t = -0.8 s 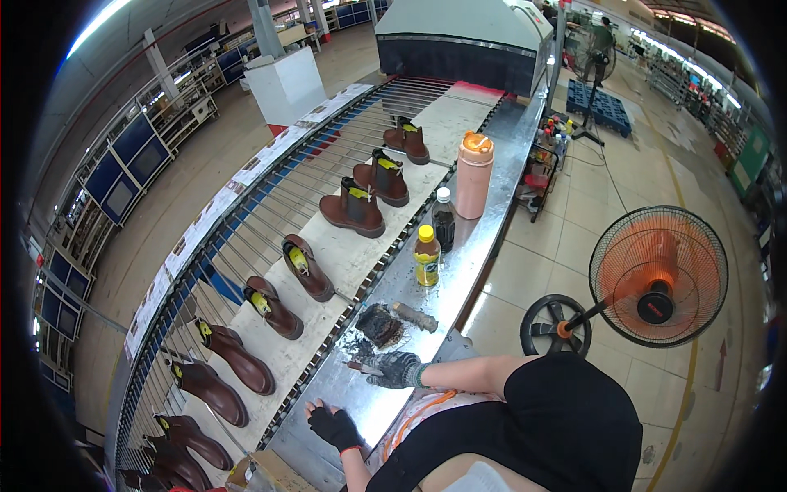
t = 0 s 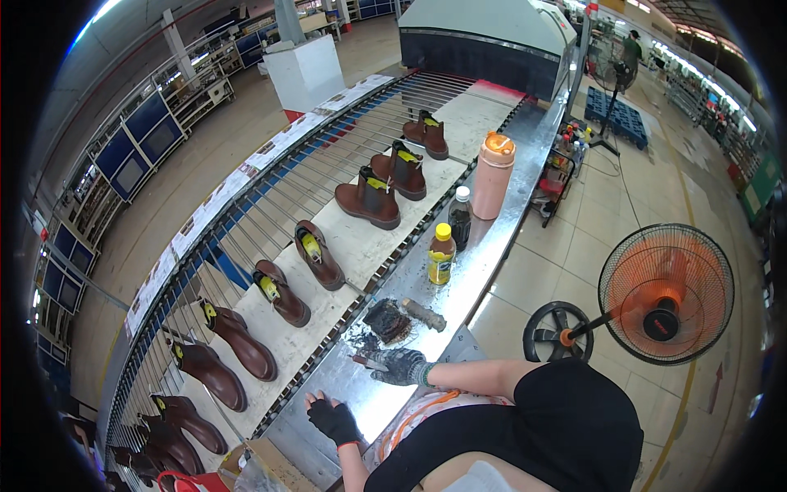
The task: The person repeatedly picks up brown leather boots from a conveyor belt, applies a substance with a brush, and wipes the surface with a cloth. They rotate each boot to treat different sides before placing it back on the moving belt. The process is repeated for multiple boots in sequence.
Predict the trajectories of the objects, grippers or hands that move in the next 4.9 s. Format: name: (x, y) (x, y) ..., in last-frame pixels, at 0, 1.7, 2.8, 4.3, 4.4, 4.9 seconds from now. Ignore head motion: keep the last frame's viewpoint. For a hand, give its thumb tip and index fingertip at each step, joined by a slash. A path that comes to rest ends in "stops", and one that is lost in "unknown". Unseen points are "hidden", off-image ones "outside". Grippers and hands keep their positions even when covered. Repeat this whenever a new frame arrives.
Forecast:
small wooden-handled brush: (369, 363) (388, 345) (387, 350) hidden hidden (381, 357)
left hand: (334, 403)/(319, 395) (344, 392)/(328, 383) (327, 345)/(307, 323) outside outside (237, 353)/(250, 341)
right hand: (374, 377)/(363, 358) (387, 363)/(385, 343) (386, 367)/(384, 350) (382, 366)/(382, 347) (384, 364)/(385, 346) (382, 372)/(370, 349)

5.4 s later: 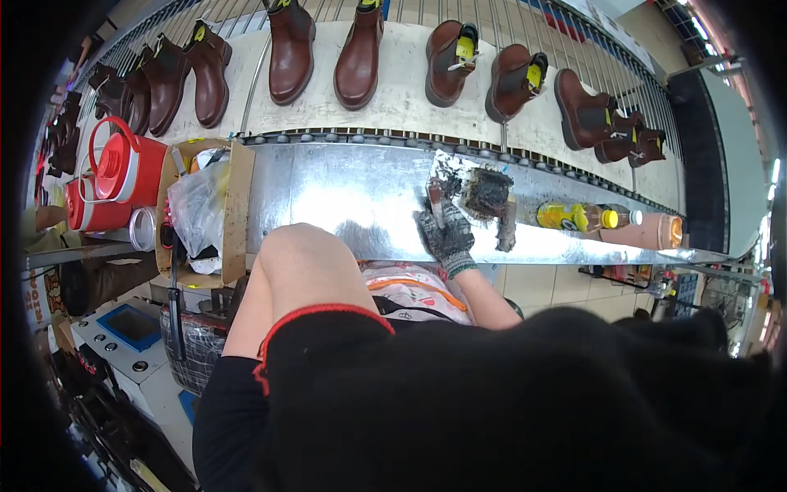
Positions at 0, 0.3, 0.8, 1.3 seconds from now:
left hand: outside/(600, 449) outside (521, 471)/(549, 441) (523, 487)/(552, 451)

